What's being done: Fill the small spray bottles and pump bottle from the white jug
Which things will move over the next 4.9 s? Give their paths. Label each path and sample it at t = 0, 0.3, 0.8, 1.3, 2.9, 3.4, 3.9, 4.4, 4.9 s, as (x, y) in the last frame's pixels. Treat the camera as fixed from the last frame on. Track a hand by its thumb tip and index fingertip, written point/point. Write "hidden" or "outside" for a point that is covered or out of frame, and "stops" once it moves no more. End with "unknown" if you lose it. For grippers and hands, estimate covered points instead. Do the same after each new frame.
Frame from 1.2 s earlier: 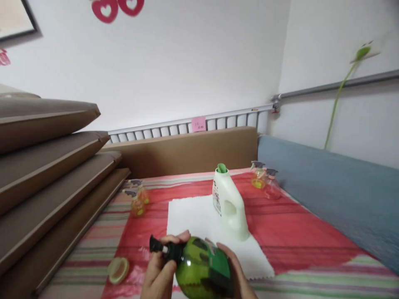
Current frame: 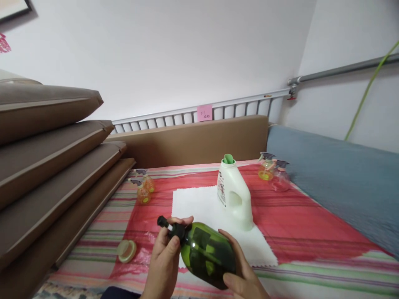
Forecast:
dark green bottle: (208, 255) (216, 252) (207, 243) (201, 238) (201, 243) stops
black pump head with tube: (172, 228) (147, 214) (181, 228) (191, 229) (192, 233) stops
white jug with green spout: (234, 194) (234, 194) (234, 194) (234, 194) hidden (244, 249) (245, 246) (247, 242) (248, 239)
left hand: (175, 233)/(179, 222) (148, 213)/(147, 208) (194, 231)/(190, 223) (199, 232)/(194, 224) (203, 243)/(197, 226) (205, 245)/(199, 228) stops
right hand: (229, 271)/(218, 230) (236, 258)/(225, 238) (220, 255)/(214, 230) (204, 256)/(202, 229) unknown

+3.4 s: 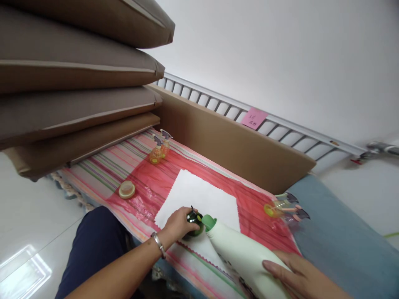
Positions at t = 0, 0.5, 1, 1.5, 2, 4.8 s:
white jug with green spout: (248, 262) (252, 260) (255, 258) (257, 257) (258, 257) (263, 256)

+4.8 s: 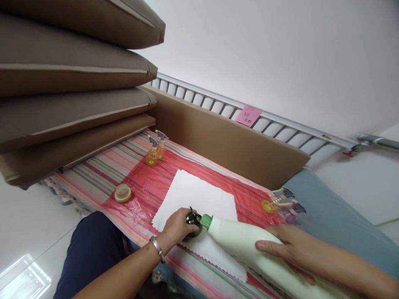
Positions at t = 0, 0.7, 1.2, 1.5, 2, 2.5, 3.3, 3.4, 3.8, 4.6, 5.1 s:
dark green bottle: (194, 226) (194, 226) (193, 225) (191, 224) (190, 226) (192, 224) stops
black pump head with tube: (191, 214) (190, 215) (189, 214) (187, 213) (185, 214) (186, 213) (200, 180) (206, 184) (201, 199) (197, 207) (198, 207)
white jug with green spout: (259, 253) (259, 254) (256, 263) (263, 253) (238, 209) stops
left hand: (197, 229)/(195, 214) (196, 229)/(195, 214) (196, 228)/(195, 212) (194, 225)/(192, 210) (194, 224)/(192, 208) (194, 223)/(191, 208) (214, 182)/(211, 176) (221, 185)/(217, 181) (213, 204)/(210, 200) (197, 213)/(197, 205) (198, 216)/(201, 204)
right hand: (257, 243)/(268, 254) (257, 242)/(267, 252) (260, 246)/(274, 267) (278, 227)/(286, 253) (244, 213)/(243, 220) (240, 235)/(249, 226) (184, 234)/(195, 210) stops

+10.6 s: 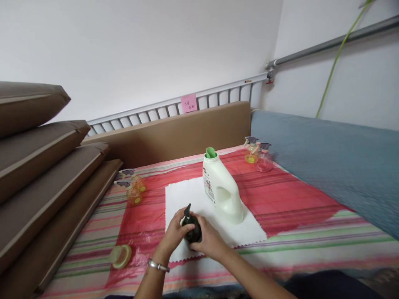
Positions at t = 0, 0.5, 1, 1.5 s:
right hand: (194, 247)/(191, 215) (194, 247)/(191, 216) (194, 247)/(191, 216) (197, 222)/(196, 214)

